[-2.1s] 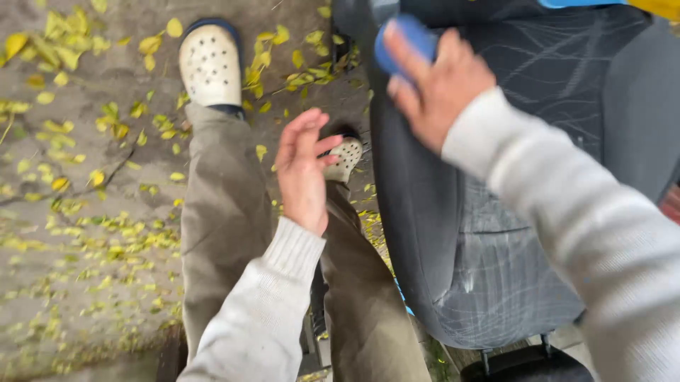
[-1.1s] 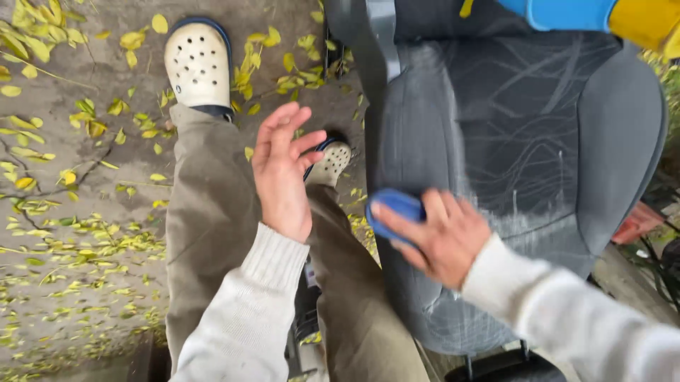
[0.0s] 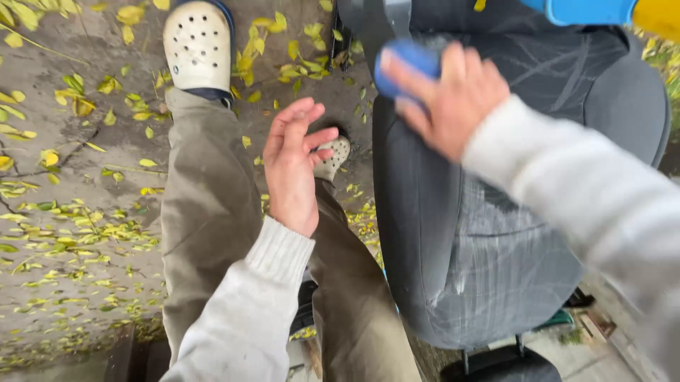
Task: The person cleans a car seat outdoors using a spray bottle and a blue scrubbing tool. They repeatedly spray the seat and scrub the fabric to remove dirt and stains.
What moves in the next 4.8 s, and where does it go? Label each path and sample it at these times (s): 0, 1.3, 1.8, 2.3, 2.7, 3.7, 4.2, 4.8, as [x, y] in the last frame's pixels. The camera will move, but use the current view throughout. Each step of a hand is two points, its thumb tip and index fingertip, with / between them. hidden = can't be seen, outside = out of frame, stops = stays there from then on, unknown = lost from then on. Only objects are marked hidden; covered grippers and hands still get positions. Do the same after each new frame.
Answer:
blue scrub brush: [407, 70] [434, 294] [491, 294] [487, 312] [500, 312] [508, 297] [510, 292] [513, 288]
blue and yellow pump spray bottle: [611, 11] hidden hidden hidden [543, 297] [525, 191] [459, 47] [534, 196]
left hand: [295, 116]/[304, 102] [344, 100]/[341, 81] unknown
right hand: [405, 131]/[383, 91] [423, 329]/[425, 289] [469, 313]/[506, 289] [472, 329]/[497, 302] [488, 325]/[511, 298] [498, 307]/[519, 279] [501, 304]/[519, 274] [504, 300]/[524, 271]

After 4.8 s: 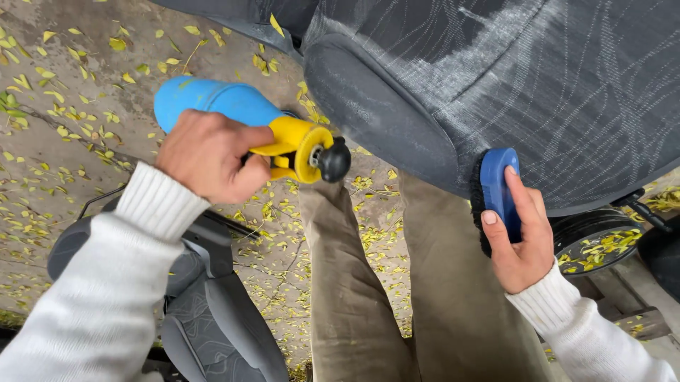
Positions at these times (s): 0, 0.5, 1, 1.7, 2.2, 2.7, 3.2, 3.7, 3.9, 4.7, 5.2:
blue scrub brush: [498, 197] [499, 185] [466, 160] [354, 110] [319, 120] [266, 138] [253, 103] [255, 77] [232, 21] [294, 79] [305, 67]
blue and yellow pump spray bottle: [255, 129] [290, 76] [260, 123] [237, 158] [173, 131] [183, 132] [171, 130] [170, 125] [177, 119] [159, 111] [166, 101]
left hand: [261, 160]/[265, 148] [344, 91]/[329, 85] unknown
right hand: [488, 215]/[509, 171] [491, 206]/[515, 163] [450, 185]/[459, 141] [351, 139]/[346, 95] [326, 145]/[309, 104] [281, 162]/[252, 134] [271, 122]/[238, 104] [267, 100]/[244, 73] [249, 54]/[227, 16] [292, 99]/[291, 57] [301, 96]/[303, 58]

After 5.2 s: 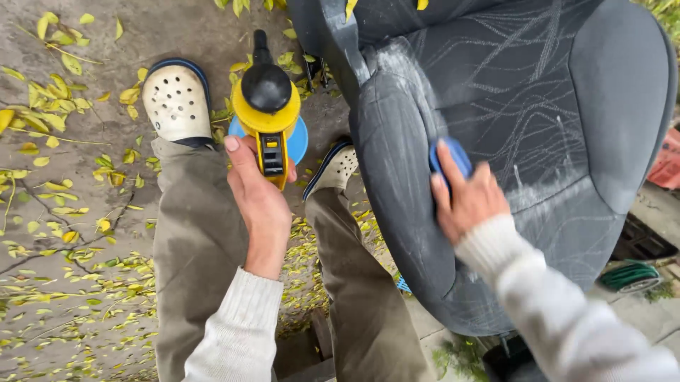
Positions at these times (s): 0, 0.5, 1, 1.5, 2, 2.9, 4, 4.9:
blue scrub brush: [450, 163] [458, 220] [457, 275] [448, 261] [419, 278] [426, 231] [447, 357] [503, 238]
blue and yellow pump spray bottle: [267, 115] [283, 117] [283, 114] [284, 94] [281, 115] [253, 108] [407, 281] [446, 269]
left hand: [229, 145]/[276, 157] [247, 140]/[293, 153] [244, 130]/[290, 146] [246, 112]/[296, 129] [243, 136]/[291, 153] [205, 131]/[267, 137] outside/[440, 326] [509, 262]/[504, 200]
right hand: [436, 185]/[443, 150] [450, 236]/[455, 198] [449, 274]/[459, 235] [437, 280]/[439, 243] [406, 301]/[393, 270] [417, 250]/[408, 214] [460, 340]/[445, 312] [455, 299]/[435, 302]

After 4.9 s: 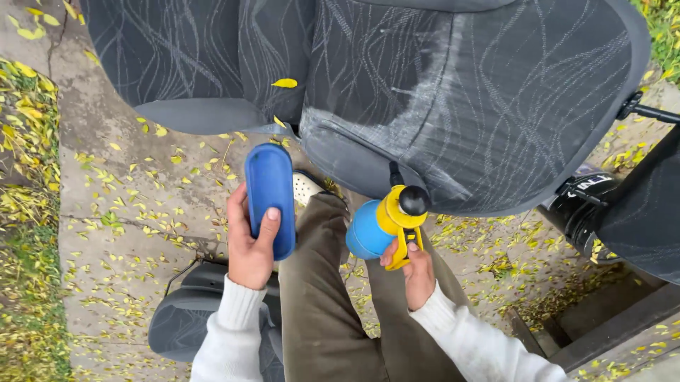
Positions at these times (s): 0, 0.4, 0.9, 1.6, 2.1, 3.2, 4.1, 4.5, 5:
blue scrub brush: [270, 199] [302, 113] [347, 139] [265, 47] [337, 77] outside outside outside [509, 16]
blue and yellow pump spray bottle: [387, 222] [368, 214] [370, 210] [350, 251] [332, 243] [343, 187] [318, 235] [326, 238] [331, 251]
left hand: [282, 210]/[260, 180] [306, 113]/[291, 86] [340, 158]/[349, 128] [240, 74]/[258, 25] [303, 88]/[336, 53] outside outside outside [446, 11]/[482, 24]
right hand: [415, 244]/[395, 253] [390, 238]/[373, 247] [412, 249]/[372, 243] [355, 310]/[333, 272] [325, 300]/[305, 258] [377, 253]/[391, 213] [370, 298]/[385, 271] [374, 319]/[380, 297] [371, 319]/[377, 303]

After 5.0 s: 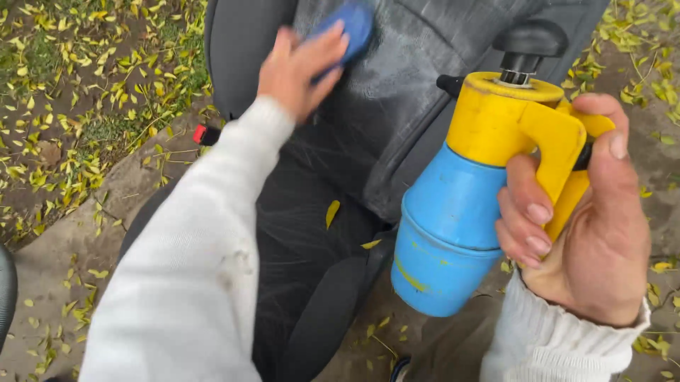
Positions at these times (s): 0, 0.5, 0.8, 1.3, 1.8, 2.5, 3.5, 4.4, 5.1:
blue scrub brush: [340, 37] [360, 82] [400, 45] [421, 47] [423, 62] [376, 168] [381, 129] [348, 132] [324, 88]
blue and yellow pump spray bottle: [473, 186] [480, 182] [484, 195] [497, 186] [503, 188] [535, 187] [506, 191] [478, 178] [419, 159]
left hand: [332, 83]/[339, 54] [350, 117]/[361, 96] [388, 85]/[397, 60] [412, 88]/[424, 60] [416, 99]/[430, 74] [385, 180]/[388, 162] [391, 147]/[391, 128] [362, 146]/[358, 126] [342, 125]/[333, 100]
right hand: [621, 147]/[577, 131] [626, 156]/[582, 137] [628, 153]/[583, 134] [667, 149]/[616, 132] [674, 165]/[620, 150] [652, 192]/[630, 220] [648, 188]/[603, 169] [574, 183]/[564, 180] [509, 135]/[537, 107]

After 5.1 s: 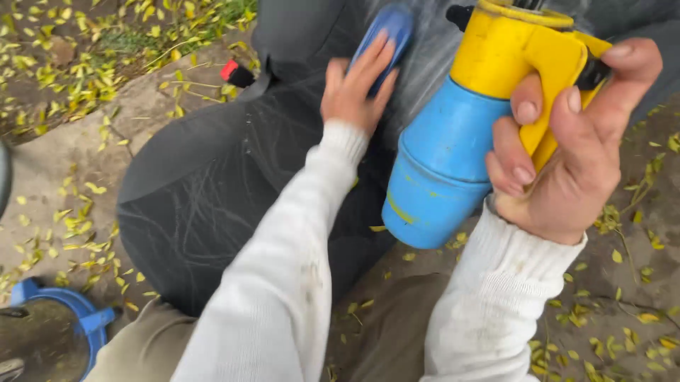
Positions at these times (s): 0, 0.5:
blue scrub brush: [382, 45] [345, 123]
blue and yellow pump spray bottle: [467, 119] [446, 132]
left hand: [391, 87]/[389, 59] [361, 141]/[355, 118]
right hand: [567, 106]/[604, 82] [533, 93]/[562, 78]

